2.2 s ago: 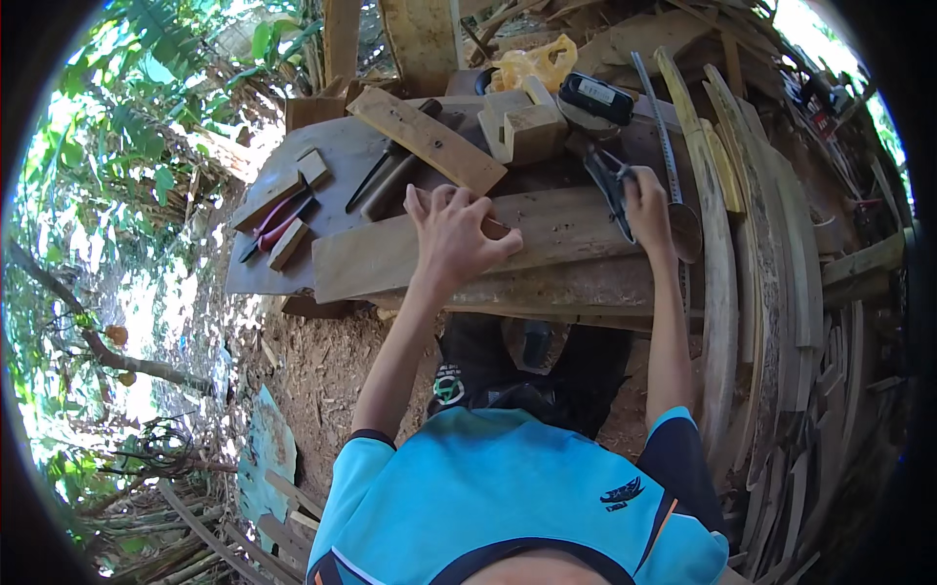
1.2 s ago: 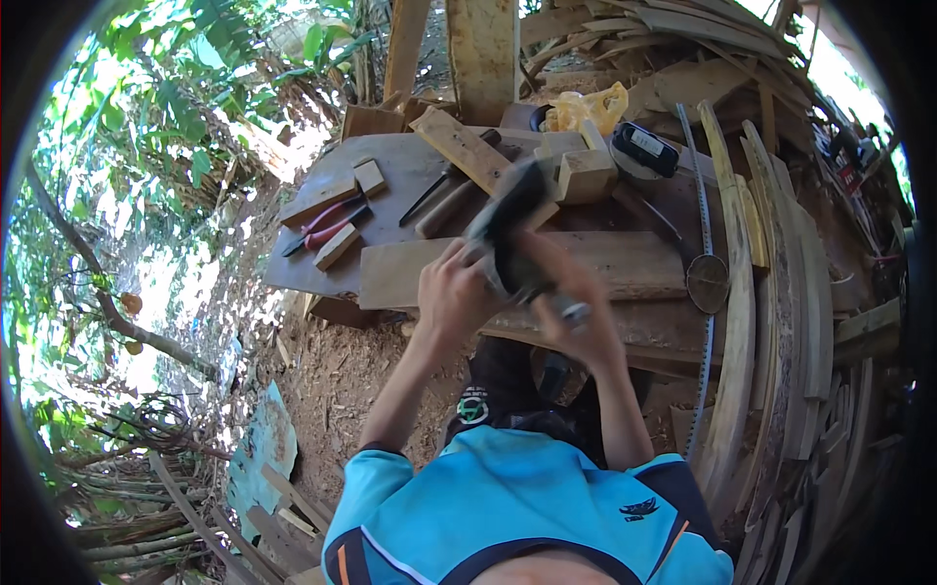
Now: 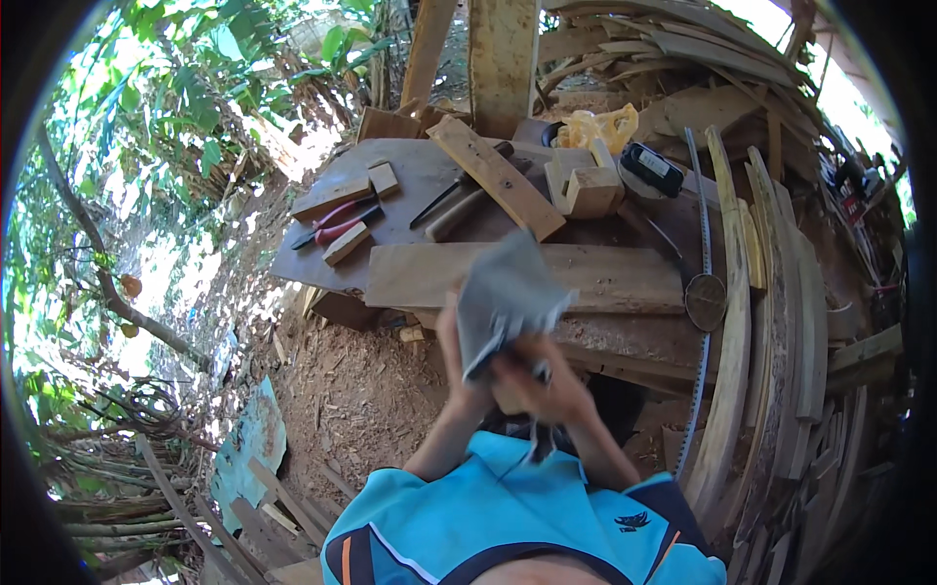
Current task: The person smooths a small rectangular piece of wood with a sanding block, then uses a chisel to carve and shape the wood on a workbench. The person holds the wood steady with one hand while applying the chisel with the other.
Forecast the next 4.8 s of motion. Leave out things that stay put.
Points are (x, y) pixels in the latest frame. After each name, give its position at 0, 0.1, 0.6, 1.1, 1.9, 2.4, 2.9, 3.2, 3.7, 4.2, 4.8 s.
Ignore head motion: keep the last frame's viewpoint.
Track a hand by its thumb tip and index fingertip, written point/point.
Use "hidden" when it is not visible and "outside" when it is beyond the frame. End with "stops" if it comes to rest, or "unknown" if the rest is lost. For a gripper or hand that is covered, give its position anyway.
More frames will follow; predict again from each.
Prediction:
small rectangular wooden block: (501, 358) (443, 307) (520, 330) (509, 356) (506, 370) (515, 358) (542, 359) (490, 353) (480, 336) (474, 333) (466, 320)
dark gray sandpaper sheet: (507, 303) (489, 375) (560, 323) (542, 303) (499, 290) (481, 239) (567, 264) (499, 303) (497, 325) (482, 326) (475, 363)
left hand: (457, 308)/(454, 276) (398, 288)/(410, 260) (514, 302)/(512, 283) (509, 313)/(494, 294) (467, 315)/(502, 289) (476, 302)/(481, 267) (516, 318)/(544, 311) (444, 316)/(489, 303) (443, 299)/(491, 290) (415, 299)/(461, 280) (417, 297)/(474, 290)
right hand: (494, 368)/(488, 341) (492, 411)/(485, 378) (544, 361)/(549, 325) (532, 365)/(523, 341) (515, 356)/(507, 298) (506, 304)/(509, 238) (592, 256)/(597, 224) (490, 367)/(493, 324) (482, 386)/(480, 314) (479, 370)/(483, 296) (477, 397)/(474, 331)

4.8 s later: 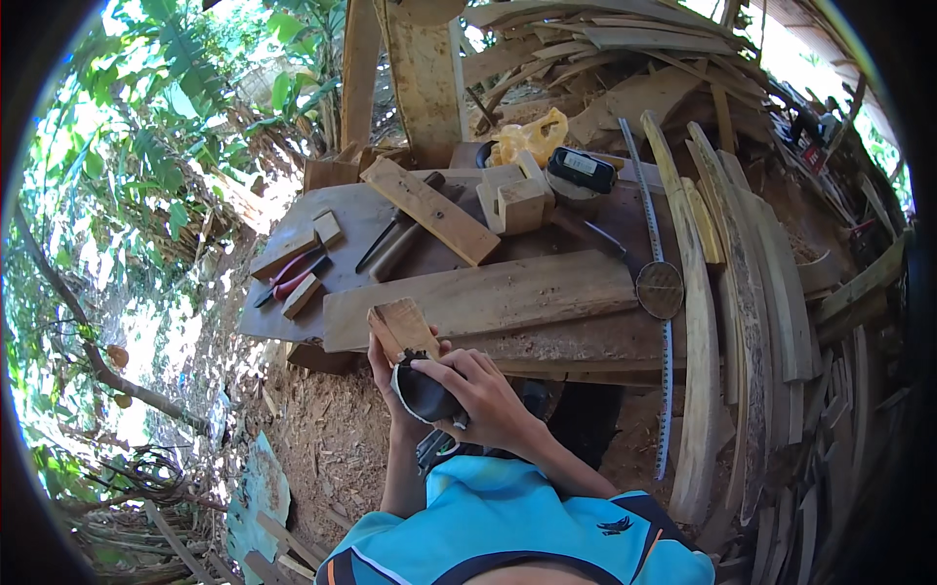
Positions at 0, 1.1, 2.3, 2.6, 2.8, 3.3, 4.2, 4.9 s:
small rectangular wooden block: (414, 352) (425, 353) (453, 370) (471, 364) (465, 375) (454, 369) (440, 319) (462, 337)
dark gray sandpaper sheet: (426, 392) (444, 381) (480, 366) (502, 364) (493, 378) (472, 375) (479, 358) (489, 364)
left hand: (364, 338)/(418, 323) (385, 334)/(424, 318) (467, 370)/(454, 354) (483, 373)/(472, 349) (486, 373)/(471, 349) (440, 336)/(460, 308) (425, 310)/(422, 272) (421, 325)/(453, 307)
right hand: (437, 424)/(417, 363) (452, 397)/(431, 337) (471, 356)/(442, 312) (495, 346)/(465, 312) (490, 362)/(456, 329) (466, 376)/(459, 323) (453, 361)/(460, 283) (476, 378)/(474, 319)

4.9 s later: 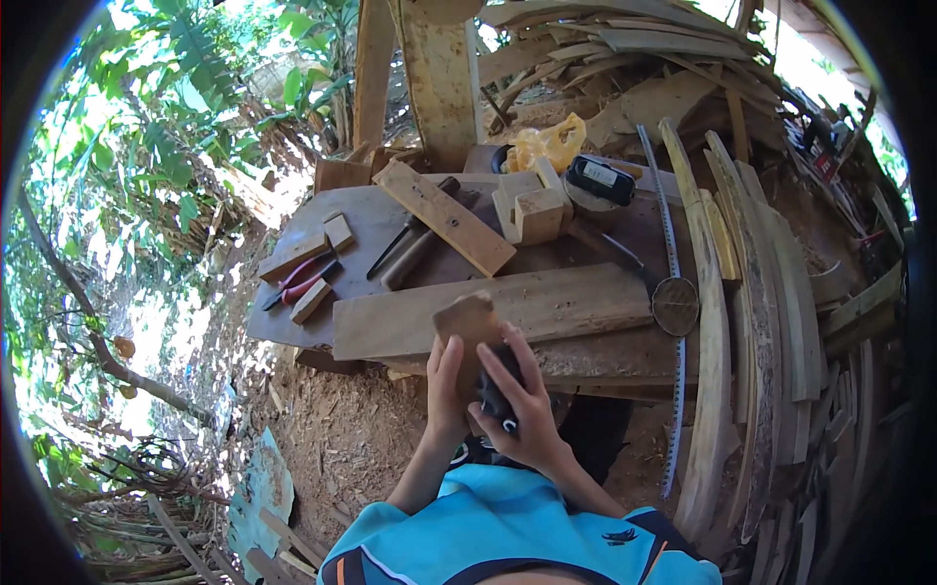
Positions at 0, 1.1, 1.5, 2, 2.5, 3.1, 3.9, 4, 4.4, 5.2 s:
small rectangular wooden block: (473, 351) (472, 401) (473, 408) hidden hidden (381, 358) (398, 361) (389, 360) (386, 354) (416, 362)
dark gray sandpaper sheet: (501, 383) (433, 314) (453, 327) (428, 353) (467, 360) (406, 372) (429, 379) (424, 387) (425, 390) (418, 353)
left hand: (432, 340)/(465, 320) (413, 357)/(418, 315) (439, 367)/(451, 339) (369, 353)/(396, 309) (421, 382)/(450, 343) (335, 340)/(370, 299) (346, 357)/(396, 305) (330, 357)/(378, 302) (332, 353)/(376, 304) (408, 355)/(423, 311)
right hand: (487, 396)/(487, 338) (450, 378)/(450, 305) (455, 386)/(465, 314) (445, 432)/(432, 384) (455, 426)/(459, 366) (450, 438)/(426, 404) (442, 405)/(429, 350) (440, 415)/(428, 363) (449, 423)/(427, 377) (447, 381)/(422, 340)

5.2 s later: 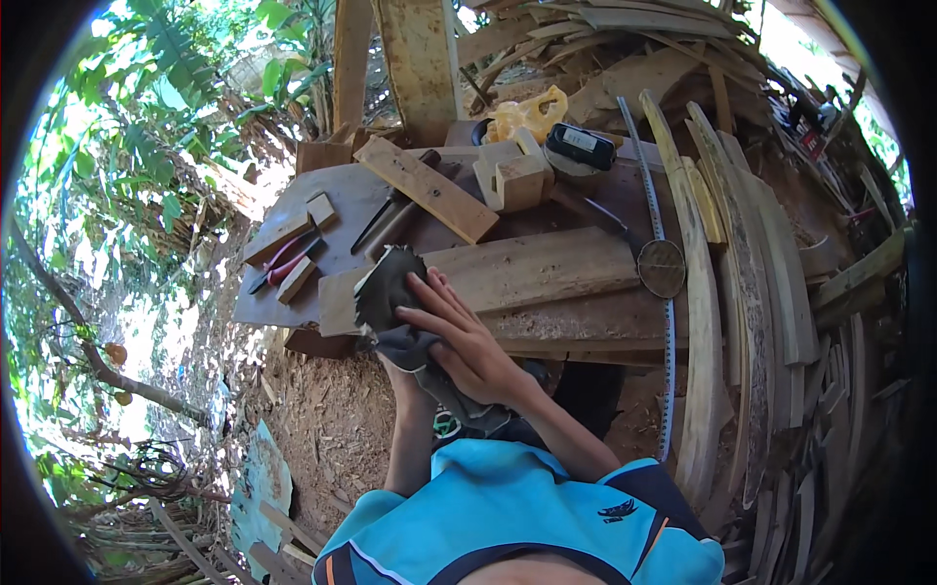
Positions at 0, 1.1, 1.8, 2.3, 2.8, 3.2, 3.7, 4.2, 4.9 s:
dark gray sandpaper sheet: (404, 317) (410, 333) (402, 335) (401, 345) (404, 347) (415, 379) (476, 321) (437, 326) (436, 298)
right hand: (434, 345)/(407, 304) (440, 400)/(424, 333) (409, 380)/(405, 316) (421, 384)/(413, 319) (435, 393)/(418, 317) (454, 414)/(434, 359) (465, 361)/(468, 304) (436, 368)/(439, 306) (428, 310)/(426, 248)

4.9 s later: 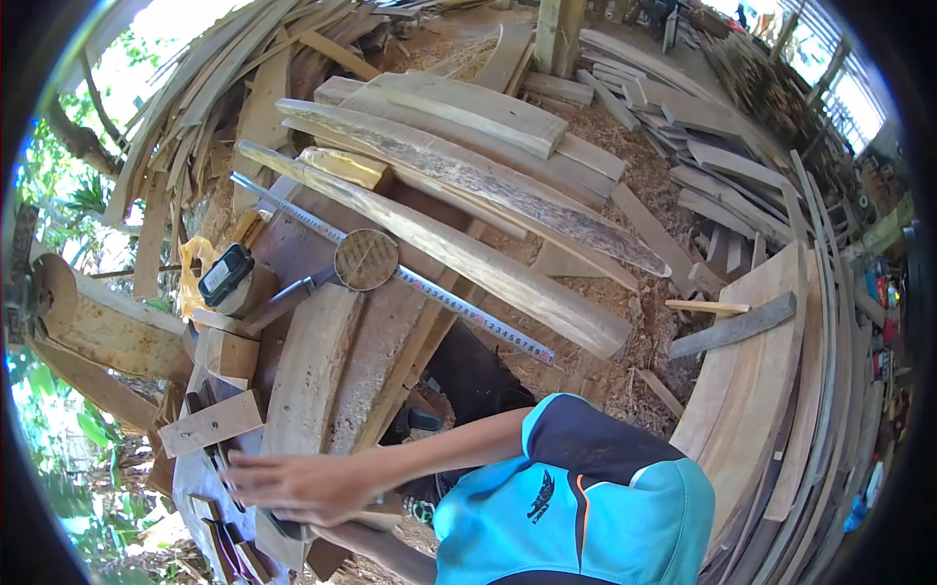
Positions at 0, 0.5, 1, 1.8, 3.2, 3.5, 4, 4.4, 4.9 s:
small rectangular wooden block: hidden hidden hidden (235, 503) (188, 344) (204, 329) (194, 329) (206, 312) (213, 314)
dark gray sandpaper sheet: (278, 505) (302, 538) (301, 544) (361, 420) (361, 339) (361, 341) (354, 347) stops
right hand: (285, 515)/(235, 492) (314, 535)/(266, 521) (330, 553)/(276, 543) (364, 400)/(347, 381) (352, 301)/(349, 288) (351, 304)/(348, 292) (347, 309)/(343, 299) stops

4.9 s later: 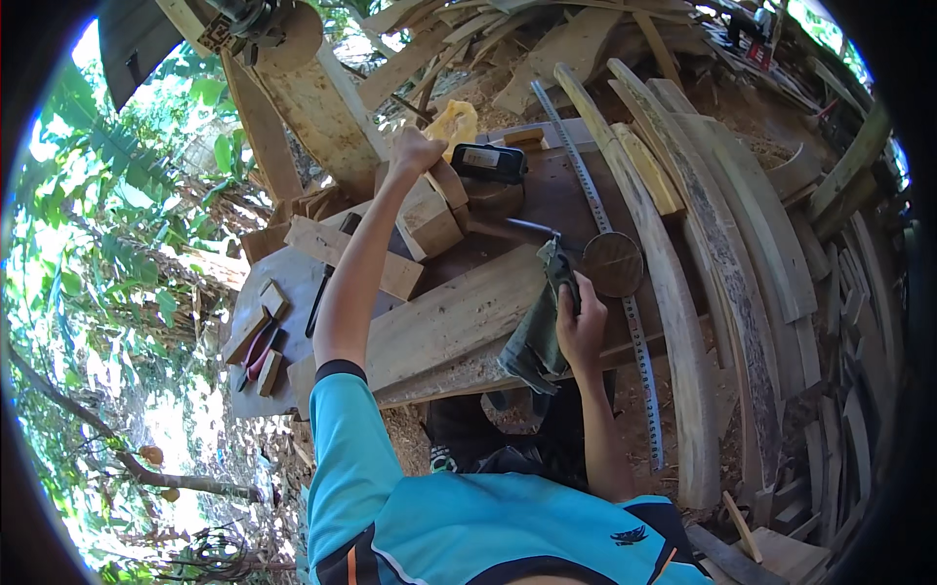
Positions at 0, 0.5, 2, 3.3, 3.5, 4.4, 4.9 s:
dark gray sandpaper sheet: (543, 317) (544, 316) (473, 357) (455, 409) (571, 325) (651, 296) (606, 271)
long wide wooden plank: (441, 319) (441, 319) (438, 323) (440, 323) (436, 322) (428, 354) (456, 346)
left hand: (444, 141)/(426, 158) (442, 140)/(414, 143) (337, 378)/(324, 359) (332, 411)/(323, 394) (329, 409)/(319, 391) (316, 455)/(310, 436) (349, 425)/(347, 402)
right hand: (567, 285)/(569, 272) (566, 286)/(568, 272) (483, 329)/(456, 315) (487, 397)/(460, 383) (556, 331)/(554, 308) (667, 297)/(672, 279) (612, 258)/(617, 228)

